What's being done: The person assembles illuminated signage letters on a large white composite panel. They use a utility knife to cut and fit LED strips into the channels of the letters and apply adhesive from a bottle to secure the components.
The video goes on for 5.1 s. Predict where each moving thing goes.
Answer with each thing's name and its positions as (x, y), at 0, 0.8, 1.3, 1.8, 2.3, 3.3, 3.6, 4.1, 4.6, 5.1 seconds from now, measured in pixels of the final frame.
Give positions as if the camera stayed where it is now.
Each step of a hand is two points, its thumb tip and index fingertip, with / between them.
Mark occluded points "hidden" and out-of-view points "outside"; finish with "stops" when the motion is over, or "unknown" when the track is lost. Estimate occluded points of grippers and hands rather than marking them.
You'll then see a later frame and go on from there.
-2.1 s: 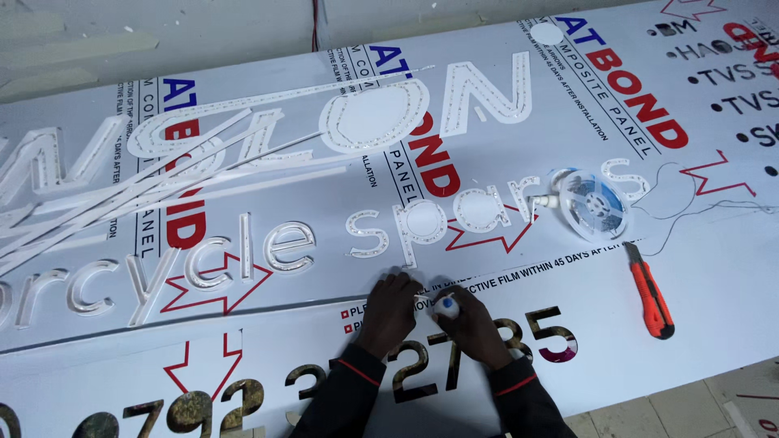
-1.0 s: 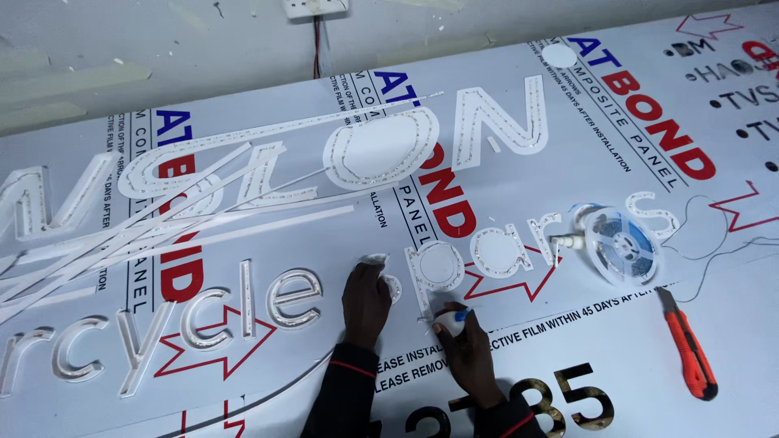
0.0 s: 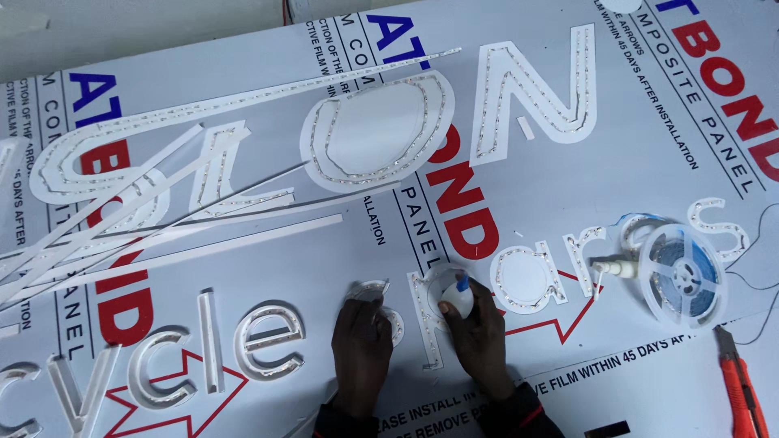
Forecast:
white glue bottle with blue nozzle: (458, 298) (457, 300) (458, 302) (459, 303) (459, 301) (466, 293) (475, 284) (439, 247) (396, 226) (388, 226)
long flexible white strip: (307, 420) (309, 414) (310, 414) (312, 411) (309, 415) outside outside (289, 433) stops
right hand: (444, 306)/(459, 280) (444, 309)/(460, 279) (446, 311)/(463, 279) (445, 314)/(464, 283) (448, 310)/(465, 278) (460, 298)/(469, 284) (473, 287)/(476, 277) (436, 240)/(433, 225) (382, 230)/(386, 208) (375, 233)/(374, 210)

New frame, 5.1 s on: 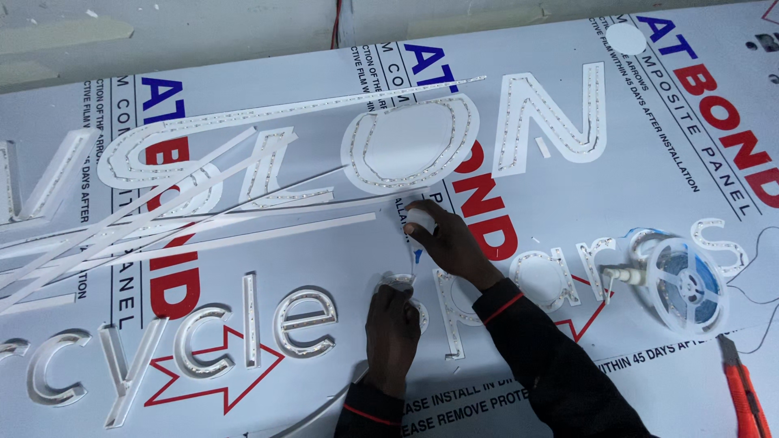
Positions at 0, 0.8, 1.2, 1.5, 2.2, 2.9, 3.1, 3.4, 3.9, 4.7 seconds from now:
white glue bottle with blue nozzle: (420, 224) (406, 225) (403, 224) (400, 225) (438, 213) (444, 230) (444, 232) stops
long flexible white strip: (314, 411) (318, 411) (317, 411) (316, 411) (318, 407) (310, 415) (310, 417) (307, 419) (300, 423) outside
right hand: (409, 228)/(407, 210) (397, 229)/(393, 215) (395, 231)/(389, 213) (392, 232)/(387, 216) (437, 212)/(443, 199) (434, 239)/(449, 219) (433, 239)/(447, 218) (432, 242)/(444, 226) (433, 247)/(445, 218) (486, 272)/(486, 247)

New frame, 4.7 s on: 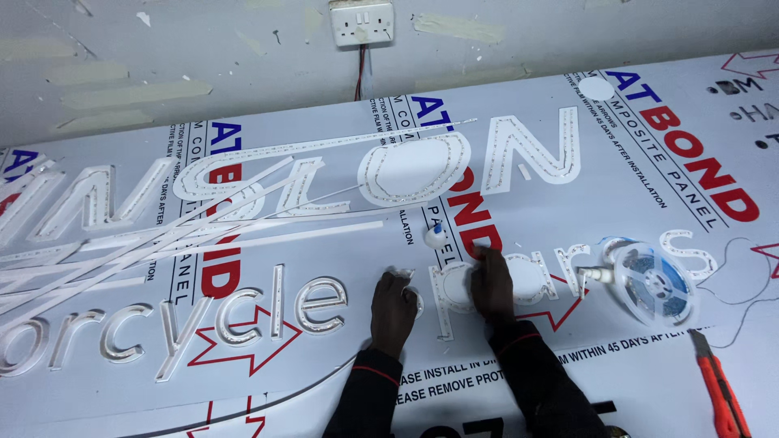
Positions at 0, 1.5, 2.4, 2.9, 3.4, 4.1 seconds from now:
orange utility knife: (718, 388) (718, 388) (718, 388) (718, 388) (718, 388) (555, 309)
long flexible white strip: (268, 405) (241, 414) (263, 408) (266, 405) (233, 417) (227, 423)
small cream applicator bottle: (596, 275) (444, 274) (429, 267) (432, 267) (445, 266) (445, 266)
right hand: (476, 268)/(475, 247) (428, 265)/(433, 273) (425, 258)/(428, 279) (414, 263)/(423, 274) (551, 292)/(552, 276) (544, 312)/(573, 281)

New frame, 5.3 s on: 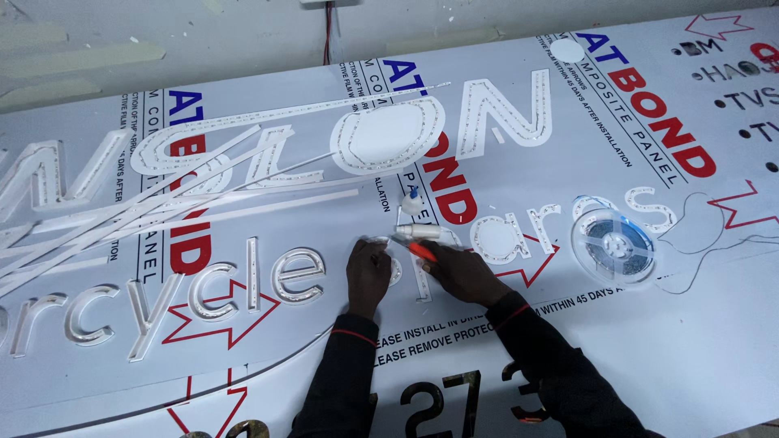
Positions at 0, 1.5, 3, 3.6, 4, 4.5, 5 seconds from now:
orange utility knife: (424, 252) (422, 253) (418, 253) (430, 254) (491, 246) (507, 254) (507, 254)
long flexible white strip: (225, 382) (234, 381) (242, 377) (238, 380) (228, 335) (244, 343) (265, 377)
left hand: (381, 252)/(386, 248) (379, 250)/(384, 249) (382, 253)/(386, 249) (371, 255)/(376, 242) (367, 267)/(385, 256) (415, 292)/(423, 284) (390, 295)/(385, 297)
right hand: (422, 264)/(418, 244) (425, 263)/(418, 247) (424, 266)/(415, 249) (431, 266)/(426, 242) (483, 258)/(491, 232) (424, 291)/(418, 281) (427, 280)/(428, 278)

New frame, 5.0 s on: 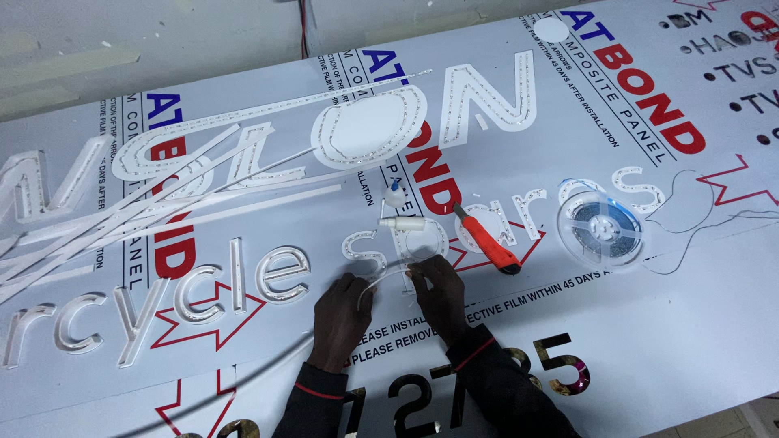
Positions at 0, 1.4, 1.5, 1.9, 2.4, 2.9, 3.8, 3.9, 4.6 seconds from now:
orange utility knife: (488, 241) (439, 264) (442, 262) (435, 269) (423, 270) stops
long flexible white strip: (250, 375) (228, 336) (231, 336) (239, 327) (229, 334) (229, 336) (229, 336) (228, 335) (221, 339)
left hand: (373, 287)/(368, 290) (391, 252)/(398, 251) (407, 243)/(411, 243) (402, 247)/(406, 247) (393, 259)/(400, 251) (391, 253)/(400, 248) stops
right hand: (409, 271)/(411, 269) (439, 269)/(438, 254) (440, 269)/(441, 253) (431, 273)/(432, 258) (422, 273)/(420, 261) (419, 273)/(417, 261) stops

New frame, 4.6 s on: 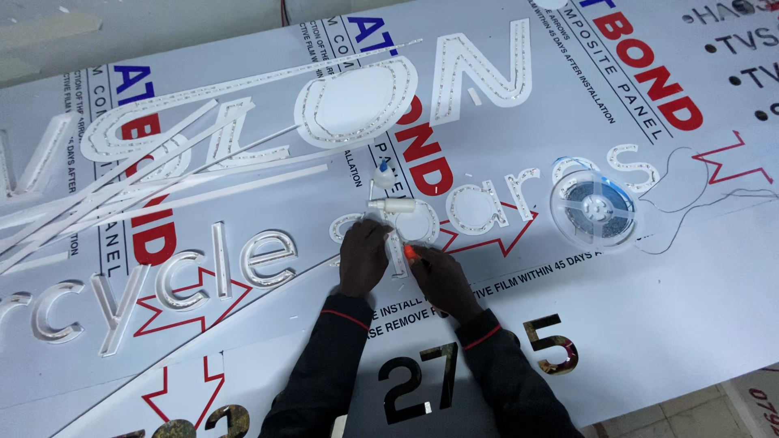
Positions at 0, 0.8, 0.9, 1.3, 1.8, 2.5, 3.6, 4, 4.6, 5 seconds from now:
orange utility knife: (411, 254) (499, 259) stops
long flexible white strip: (207, 328) (204, 343) (203, 354) (178, 354) (339, 312) (347, 209) (357, 215) stops
left hand: (384, 234)/(391, 230) (373, 258)/(381, 225) (383, 263)/(391, 227) (319, 271)/(325, 264) (344, 266)/(341, 234) (343, 216)/(352, 212) (341, 226)/(355, 219) (341, 226)/(355, 219) (343, 225)/(353, 218) (344, 221)/(355, 218)
right hand: (410, 255)/(406, 249) (425, 253)/(426, 233) (393, 261)/(388, 249) (419, 229)/(421, 230) (365, 209)/(368, 212) (353, 216)/(355, 216) (367, 205)/(364, 202) (364, 214)/(360, 211) (382, 215)/(380, 200) (397, 218)/(390, 200)

